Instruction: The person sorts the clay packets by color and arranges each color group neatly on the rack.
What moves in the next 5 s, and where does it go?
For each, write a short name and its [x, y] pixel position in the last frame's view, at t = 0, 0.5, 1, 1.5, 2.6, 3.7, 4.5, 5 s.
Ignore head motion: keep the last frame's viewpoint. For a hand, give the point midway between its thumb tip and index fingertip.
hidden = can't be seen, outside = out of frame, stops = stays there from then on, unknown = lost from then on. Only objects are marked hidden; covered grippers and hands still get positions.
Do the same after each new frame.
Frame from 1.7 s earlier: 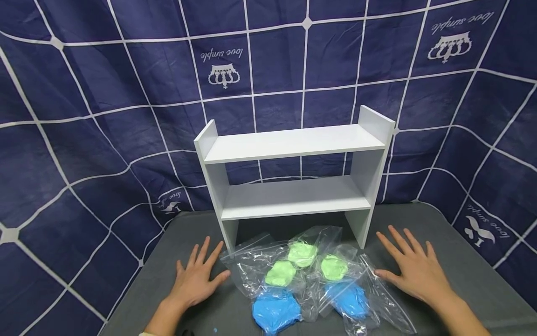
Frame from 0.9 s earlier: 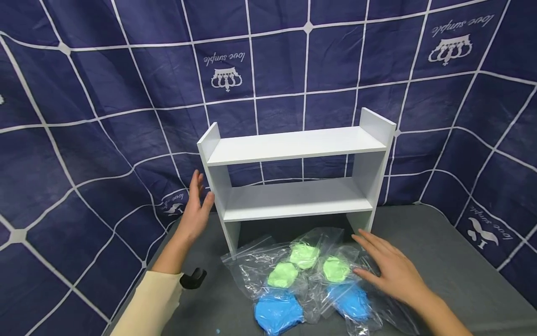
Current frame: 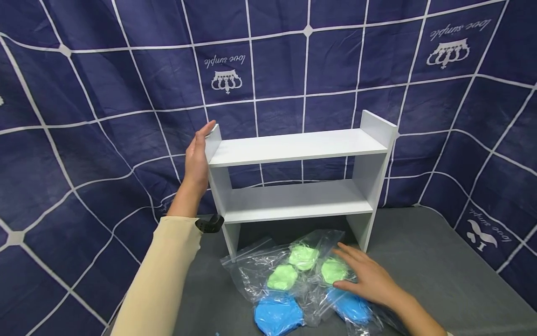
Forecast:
green clay packet: [334, 271] [332, 270] [332, 269] [336, 261] [339, 186] [334, 128] [334, 132] [333, 135]
left hand: [202, 126] [206, 134] stops
right hand: [332, 271] [331, 271] [331, 269] [336, 264] [348, 188] [336, 121] [344, 124] [336, 160]

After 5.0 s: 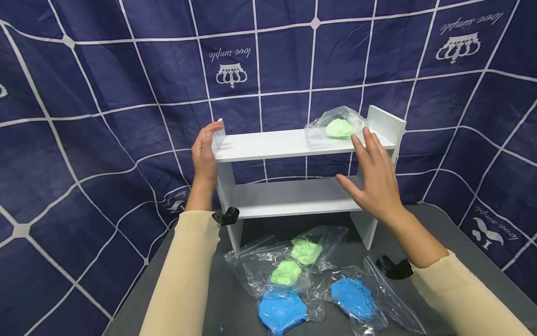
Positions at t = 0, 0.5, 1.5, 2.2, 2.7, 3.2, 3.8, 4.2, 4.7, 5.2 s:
green clay packet: [306, 251] [306, 251] [306, 251] [308, 255] [309, 255] [309, 247] [310, 238] [316, 223] [328, 151] [308, 97]
right hand: [344, 156] [327, 220] [307, 252] [308, 257] [309, 258] [309, 250] [314, 243] [323, 231] [336, 158] [311, 100]

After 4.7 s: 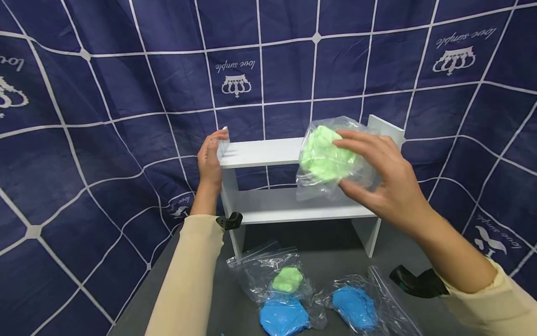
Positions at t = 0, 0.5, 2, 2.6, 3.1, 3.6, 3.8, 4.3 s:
green clay packet: [327, 155] [309, 105] [300, 141] stops
right hand: [336, 162] [312, 108] [303, 133] [312, 177] [293, 232] [283, 268] [283, 274] [284, 280]

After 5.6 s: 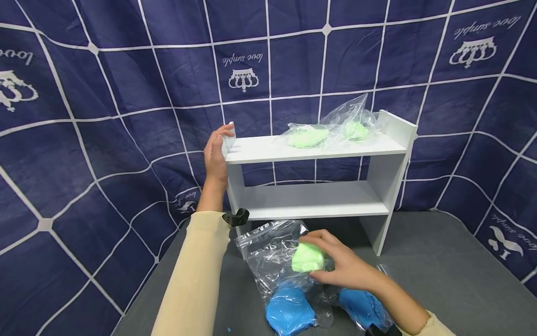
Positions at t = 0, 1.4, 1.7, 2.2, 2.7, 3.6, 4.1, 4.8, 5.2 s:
green clay packet: [308, 258] [297, 117] [286, 114] [273, 134] [273, 138] stops
right hand: [303, 261] [291, 114] [280, 109] [269, 128] [269, 132] [283, 146] [334, 145] [427, 99] [412, 97]

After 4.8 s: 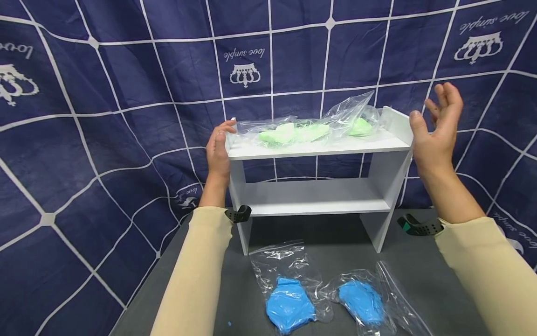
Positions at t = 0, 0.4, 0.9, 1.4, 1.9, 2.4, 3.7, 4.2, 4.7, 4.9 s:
blue clay packet: [289, 305] [289, 305] [289, 305] [289, 305] [289, 305] [289, 305] [293, 305] [294, 304] [295, 301] [294, 293]
left hand: [224, 130] [226, 129] [225, 129] [222, 129] [220, 165] [278, 252] [291, 308] [291, 313] [288, 303] [286, 295]
right hand: [432, 96] [417, 93] [410, 105] [407, 112] [407, 114] [410, 114] [412, 117] stops

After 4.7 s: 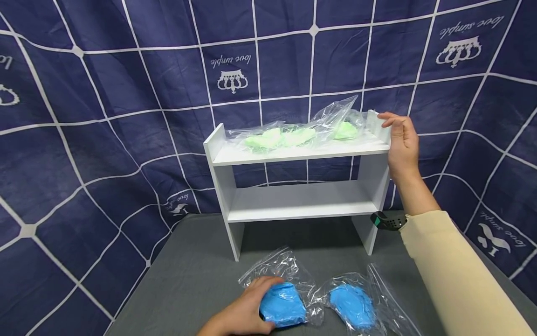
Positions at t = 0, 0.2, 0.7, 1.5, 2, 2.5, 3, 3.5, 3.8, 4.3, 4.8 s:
blue clay packet: [283, 305] [281, 297] [277, 261] [268, 198] stops
left hand: [277, 308] [274, 300] [266, 264] [257, 200] [255, 203] [257, 203] [277, 211] [328, 250] [349, 280] [356, 307] [353, 311]

